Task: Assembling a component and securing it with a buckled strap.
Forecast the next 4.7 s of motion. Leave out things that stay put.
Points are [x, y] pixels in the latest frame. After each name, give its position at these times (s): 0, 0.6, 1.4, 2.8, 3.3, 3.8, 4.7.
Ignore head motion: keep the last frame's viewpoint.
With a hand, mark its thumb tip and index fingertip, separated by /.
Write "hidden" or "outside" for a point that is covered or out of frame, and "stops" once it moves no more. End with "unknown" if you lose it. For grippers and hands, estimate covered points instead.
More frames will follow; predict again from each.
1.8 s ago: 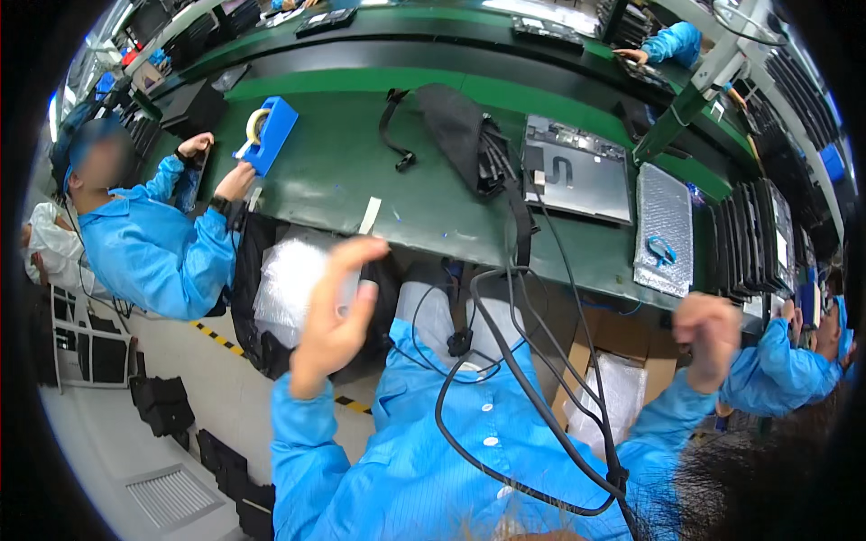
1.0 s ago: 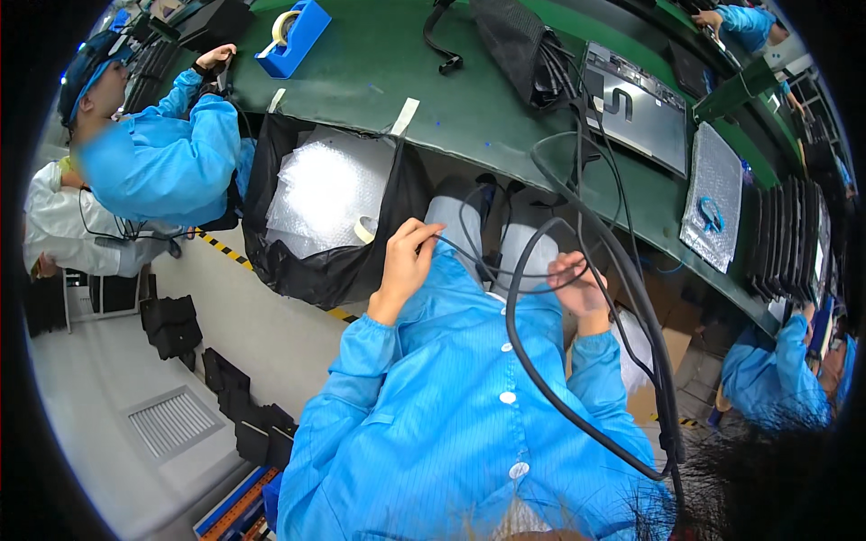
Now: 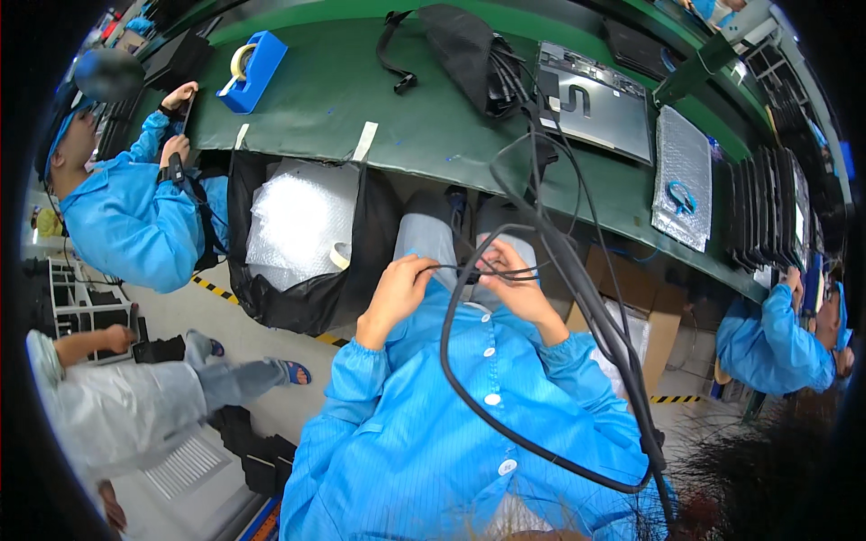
small black camera with wrist strap: hidden hidden [451, 257] [356, 38] [355, 64] stops
small black camera with wrist strap: hidden hidden [347, 173] hidden [322, 113] stops
bunch of black cables: [487, 270] [505, 261] [528, 308] [514, 222] [560, 228] [570, 233] [578, 250]
left hand: [429, 271]/[435, 264] [471, 260]/[477, 251] [352, 182]/[333, 221] [345, 112]/[342, 107] [459, 280]/[508, 189] [461, 183]/[453, 177] [557, 308]/[582, 220]
right hand: [481, 279]/[481, 241] [522, 274]/[505, 260] [683, 252]/[649, 216] [546, 346]/[525, 324] [682, 196]/[662, 166] [711, 175]/[689, 164] [469, 323]/[461, 313]

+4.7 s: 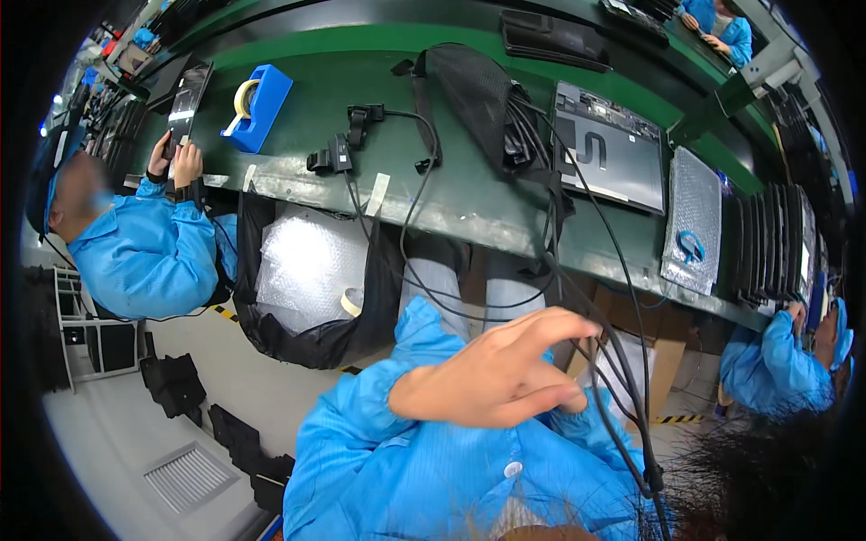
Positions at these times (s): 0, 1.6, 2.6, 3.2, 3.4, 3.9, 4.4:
black mesh waist bag with buckled strap: [484, 105] [484, 105] [484, 105] [484, 105] [484, 105] [497, 124] [488, 162]
bunch of black cables: [589, 331] [577, 209] [613, 349] [604, 330] [590, 371] [562, 385] [542, 376]
left hand: [565, 398]/[595, 325] [445, 245]/[410, 226] [573, 329]/[599, 250] [573, 284]/[603, 237] [508, 294]/[557, 202] [517, 106]/[453, 98] [465, 129]/[480, 123]
right hand: [482, 379]/[474, 369] outside [593, 371]/[596, 357] [654, 317]/[649, 319] [696, 356]/[679, 352] [632, 399]/[613, 392] [607, 328]/[598, 323]

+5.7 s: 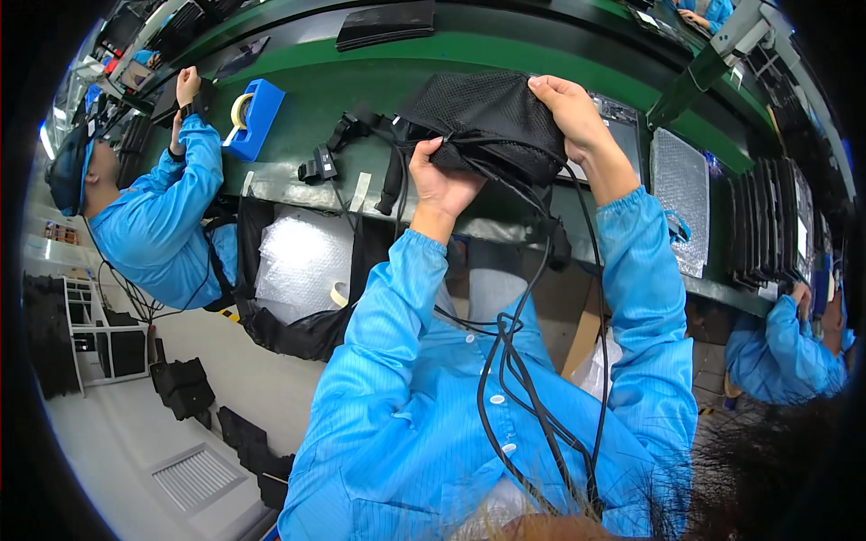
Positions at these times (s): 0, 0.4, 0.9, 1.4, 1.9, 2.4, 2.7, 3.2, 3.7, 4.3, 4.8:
black mesh waist bag with buckled strap: [484, 124] [490, 129] [486, 143] [487, 158] [481, 165] [468, 178] [468, 171] [478, 172] [554, 223] [546, 226] [543, 226]
bunch of black cables: [517, 362] [517, 362] [521, 357] [524, 363] [533, 361] [505, 376] [514, 376] stops
left hand: [436, 138]/[462, 117] [444, 130]/[472, 111] [439, 143]/[470, 127] [438, 160]/[472, 146] [439, 157]/[471, 144] [433, 156]/[459, 148] [438, 145]/[467, 137] [464, 157]/[482, 154] [554, 207]/[560, 192] [530, 222]/[541, 203] [512, 226]/[540, 215]
right hand: [530, 81]/[520, 87] [539, 95]/[525, 101] [549, 166]/[551, 143] [554, 166]/[557, 166] [552, 189]/[554, 181] [529, 206]/[529, 197] [495, 159]/[486, 143] [500, 160]/[493, 143] [544, 172]/[538, 139] [566, 166]/[568, 170] [562, 165]/[564, 149]

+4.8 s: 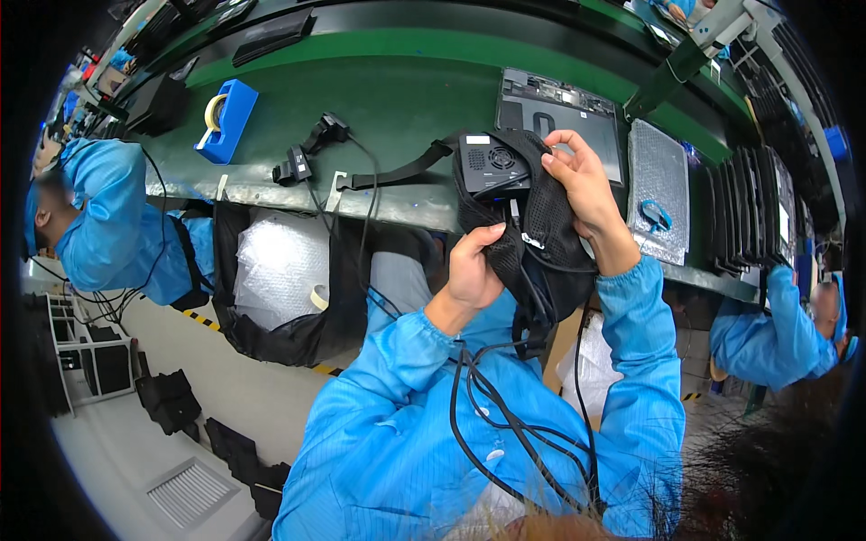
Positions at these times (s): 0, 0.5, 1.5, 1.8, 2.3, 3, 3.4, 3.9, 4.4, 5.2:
black mesh waist bag with buckled strap: [525, 219] [522, 218] [441, 151] [430, 159] [434, 154] [441, 150] [438, 149] [449, 161] [437, 159] [430, 151]
bunch of black cables: [490, 399] [490, 399] [506, 338] [497, 336] [493, 329] [500, 324] [500, 326] [391, 381] stops
left hand: [492, 221]/[520, 209] [491, 216]/[525, 205] [431, 140]/[421, 123] [369, 133]/[374, 125] [361, 116]/[348, 106] [374, 118]/[352, 87] [362, 113]/[331, 80] [386, 126]/[391, 110] [352, 121]/[345, 109] [315, 249]/[309, 237]
right hand: [542, 158]/[543, 142] [539, 154]/[537, 141] [514, 215]/[520, 165] [514, 213]/[516, 172] [515, 215]/[515, 179] [524, 225]/[526, 191] [526, 219]/[525, 191] [511, 245]/[522, 231] [540, 225]/[554, 220] [578, 211]/[582, 186]

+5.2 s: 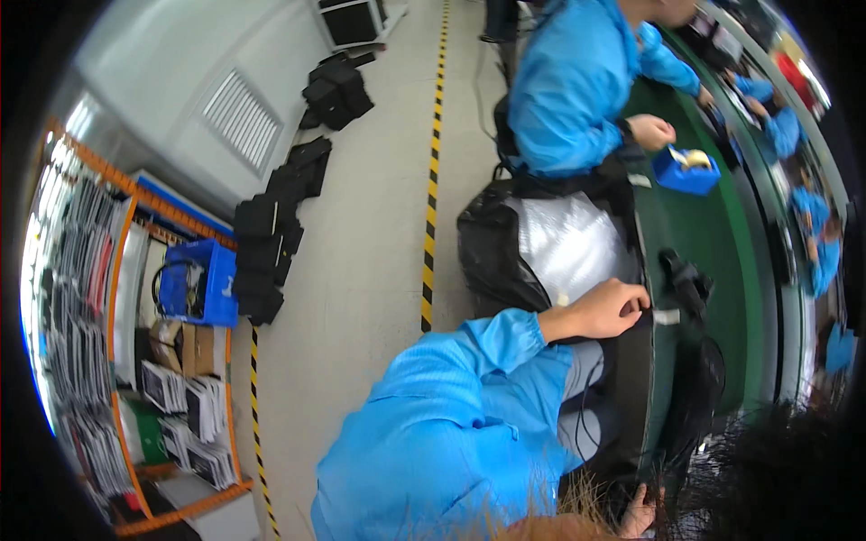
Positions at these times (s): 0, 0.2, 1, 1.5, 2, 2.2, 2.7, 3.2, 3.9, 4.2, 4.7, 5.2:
black mesh waist bag with buckled strap: [693, 399] [693, 399] [693, 399] [693, 399] hidden hidden hidden [690, 389] [682, 384] stops
left hand: [637, 317]/[644, 308] [582, 295]/[585, 288] [525, 290]/[529, 287] [517, 147]/[498, 130] [548, 159]/[525, 131] [545, 158]/[523, 132] [536, 182]/[527, 154] [599, 390]/[603, 391] [655, 397]/[646, 401] [658, 392]/[654, 399] [657, 394]/[655, 401] [654, 398]/[649, 402]
right hand: [649, 488]/[665, 483] [665, 472]/[679, 465] [668, 467]/[680, 462] [660, 468]/[670, 465] [654, 464]/[661, 463] [656, 457]/[664, 455] [647, 478]/[655, 478] [620, 457]/[629, 465] [672, 435]/[671, 437] [677, 434]/[670, 437] [676, 435]/[669, 438] [665, 442]/[662, 444]

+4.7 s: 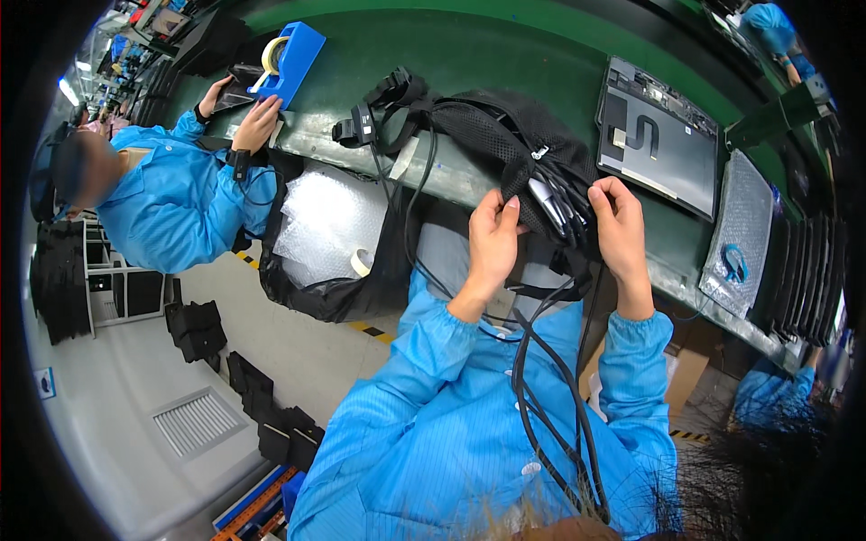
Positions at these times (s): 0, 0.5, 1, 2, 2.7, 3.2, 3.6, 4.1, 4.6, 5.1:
black mesh waist bag with buckled strap: [521, 151] [523, 151] [515, 162] [526, 156] [496, 115] [502, 112] [494, 113] [493, 108] [499, 119] [501, 142]
bunch of black cables: [541, 365] [541, 365] [541, 365] [541, 365] [541, 365] [537, 362] [541, 368] [538, 382] [538, 382] [524, 386]
left hand: [514, 196]/[525, 200] [520, 200]/[525, 205] [527, 203]/[522, 216] [559, 231]/[547, 240] [514, 172]/[507, 180] [512, 181]/[515, 170] [493, 179]/[495, 172] [515, 174]/[527, 166] [510, 190]/[526, 185] [476, 211]/[487, 208]
right hand: [591, 189]/[592, 197] [596, 203]/[597, 207] [599, 206]/[600, 205] [612, 198]/[612, 199] [568, 155]/[567, 149] [578, 173]/[571, 163] [562, 167]/[553, 152] [565, 165]/[564, 155] [561, 193]/[551, 184] [536, 248]/[538, 247]

